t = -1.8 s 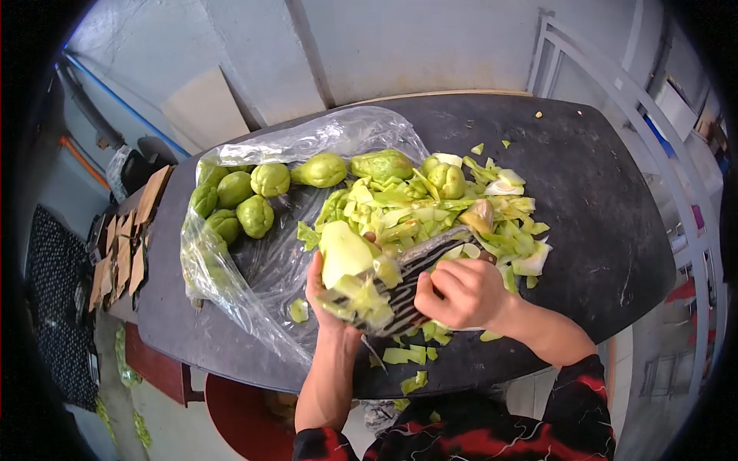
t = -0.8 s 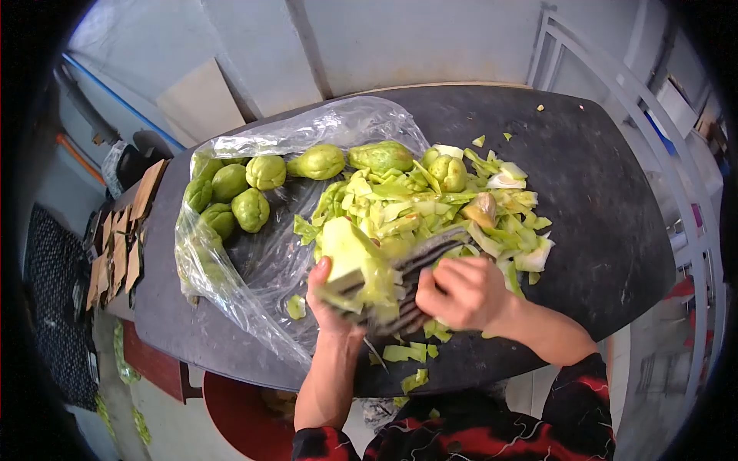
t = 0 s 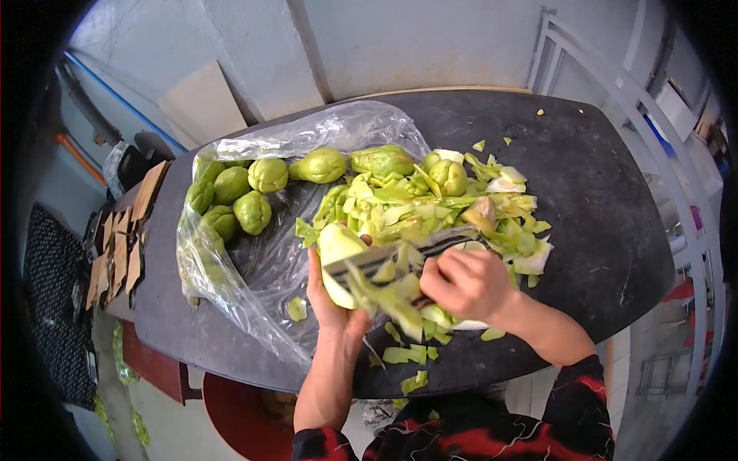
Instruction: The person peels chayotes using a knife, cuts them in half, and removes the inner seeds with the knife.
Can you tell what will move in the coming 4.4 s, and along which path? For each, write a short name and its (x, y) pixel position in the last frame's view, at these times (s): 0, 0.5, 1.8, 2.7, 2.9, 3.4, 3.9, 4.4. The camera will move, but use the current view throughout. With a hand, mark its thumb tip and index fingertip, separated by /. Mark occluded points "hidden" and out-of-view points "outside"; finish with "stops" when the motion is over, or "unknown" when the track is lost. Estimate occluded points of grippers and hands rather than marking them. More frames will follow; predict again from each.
cleaver with striped blade and wooden handle: (406, 263) (396, 295) (449, 206) (461, 214) (460, 214) (422, 252) (418, 259) (423, 269)
peeled pale green chayote: (344, 263) (354, 263) (353, 261) (283, 239) (305, 219) (377, 220) (377, 237) (381, 254)
left hand: (310, 251)/(342, 227) (314, 252)/(352, 228) (319, 241)/(346, 230) (234, 257)/(273, 217) (262, 217)/(296, 192) (341, 195)/(365, 195) (341, 201)/(357, 199) (349, 216)/(354, 211)
right hand: (436, 271)/(437, 271) (424, 301)/(425, 303) (460, 234)/(465, 227) (470, 235)/(475, 229) (464, 236)/(472, 233) (425, 272)/(443, 284) (419, 282)/(433, 288) (419, 291)/(427, 293)

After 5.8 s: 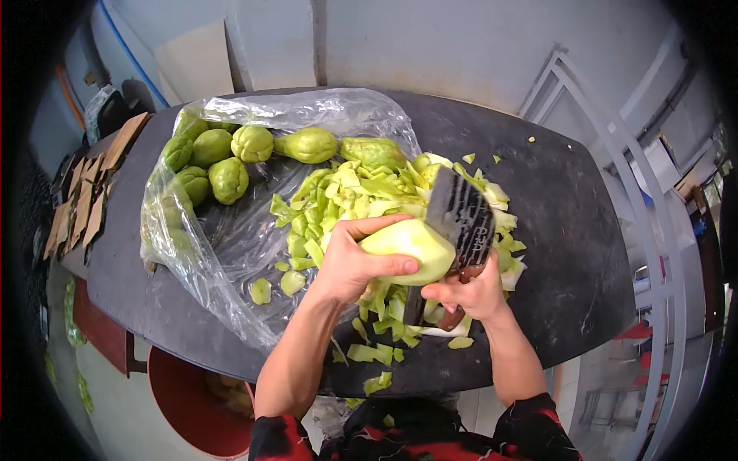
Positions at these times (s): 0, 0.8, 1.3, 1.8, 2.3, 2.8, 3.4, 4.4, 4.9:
cleaver with striped blade and wooden handle: (457, 236) (452, 229) (451, 229) (442, 228) (440, 232) (426, 237) (419, 242) (427, 248) (457, 199)
peeled pale green chayote: (409, 251) (407, 240) (409, 239) (410, 240) (415, 243) (407, 246) (404, 252) (358, 220) (345, 211)
peeled chayote half: hidden hidden hidden hidden hidden hidden hidden (432, 215) (371, 184)
left hand: (417, 266)/(412, 222) (411, 249)/(402, 210) (416, 246)/(400, 209) (419, 248)/(403, 213) (420, 245)/(412, 217) (407, 243)/(402, 216) (411, 252)/(407, 227) (298, 209)/(350, 187) (283, 207)/(326, 186)
right hand: (424, 289)/(430, 259) (444, 260)/(451, 233) (411, 291)/(444, 240) (405, 281)/(433, 232) (414, 280)/(430, 240) (397, 293)/(413, 242) (397, 310)/(411, 247) (416, 256)/(429, 238) (451, 201)/(465, 196)

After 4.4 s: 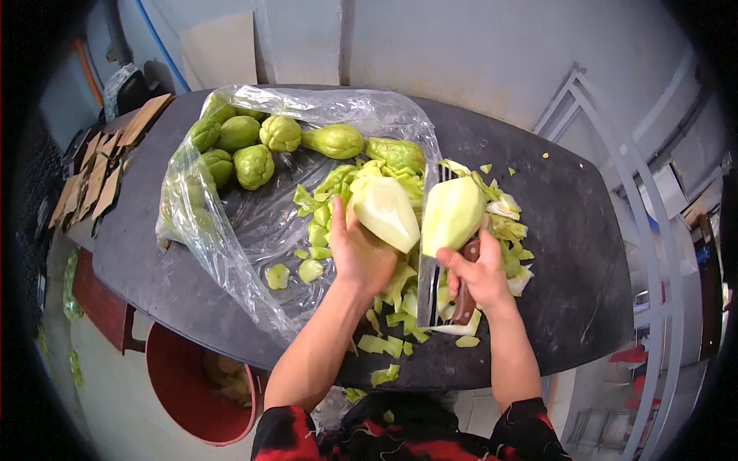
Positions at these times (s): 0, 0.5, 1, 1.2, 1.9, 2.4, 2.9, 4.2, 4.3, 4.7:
cleaver with striped blade and wooden handle: (447, 244) (477, 203) (434, 251) (429, 259) (439, 259) (444, 253) (444, 256) (450, 254) (453, 256) (447, 254)
peeled pale green chayote: (385, 213) (372, 204) (362, 212) (364, 211) (376, 219) (400, 231) (391, 226) (411, 242) stops
peeled chayote half: (453, 214) (398, 184) stops
left hand: (330, 197)/(379, 182) (314, 194)/(356, 180) (332, 192)/(370, 178) (338, 192)/(369, 175) (358, 215)/(385, 182) (386, 238)/(401, 201) (385, 222)/(398, 198) (407, 259)/(417, 219) (413, 261)/(425, 221) (408, 262)/(419, 224)
right hand: (438, 250)/(449, 236) (471, 204)/(484, 201) (450, 259)/(451, 264) (441, 271)/(443, 274) (450, 271)/(445, 260) (451, 268)/(446, 256) (452, 270)/(446, 259) (459, 272)/(454, 249) (463, 271)/(456, 250) (454, 272)/(448, 252)

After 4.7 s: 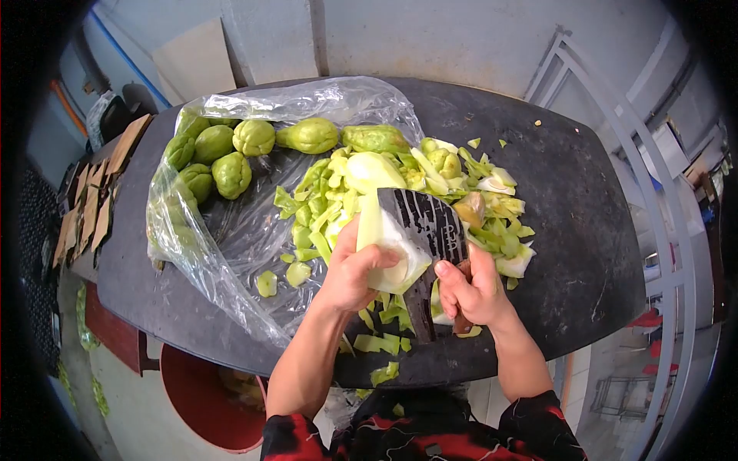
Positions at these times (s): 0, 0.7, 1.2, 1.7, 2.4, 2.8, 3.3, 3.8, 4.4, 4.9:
cleaver with striped blade and wooden handle: (430, 245) (410, 244) (352, 287) (353, 281) (346, 261) (353, 255) (387, 233) (449, 212) (492, 204) (545, 195)
peeled pale green chayote: (391, 243) (334, 217) (298, 226) (309, 229) (346, 229) (350, 225) (357, 222) (362, 224) (287, 219) (222, 385)
left hand: (386, 260)/(396, 217) (278, 203)/(325, 170) (239, 232)/(279, 189) (252, 234)/(295, 194) (291, 231)/(333, 199) (301, 224)/(342, 189) (377, 257)/(352, 175) (336, 217)/(358, 171) (279, 219)/(284, 186) (217, 378)/(215, 370)
right hand: (439, 265)/(432, 243) (428, 278)/(435, 275) (384, 313)/(381, 305) (384, 309)/(383, 300) (382, 297)/(383, 284) (382, 295)/(387, 283) (416, 268)/(423, 258) (454, 236)/(453, 224) (495, 226)/(495, 220) (545, 221)/(544, 215)

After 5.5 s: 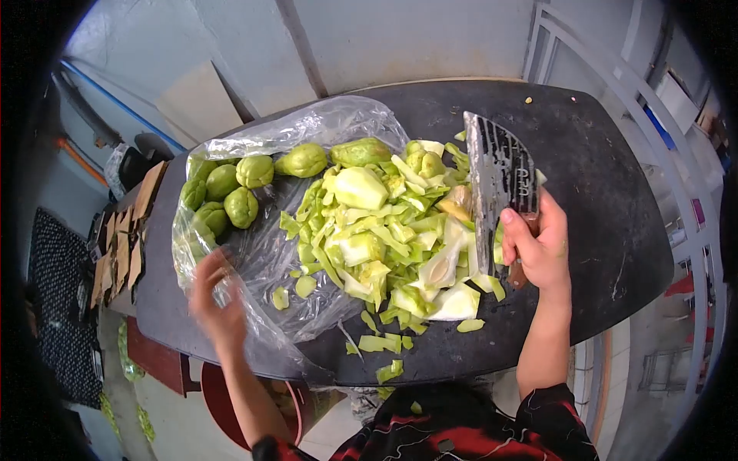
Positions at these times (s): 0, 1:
cleaver with striped blade and wooden handle: (502, 188) (436, 232)
peeled chayote half: (360, 188) (327, 174)
left hand: (233, 281)/(217, 253) (334, 180)/(335, 165)
right hand: (505, 211)/(506, 203) (446, 248)/(447, 245)

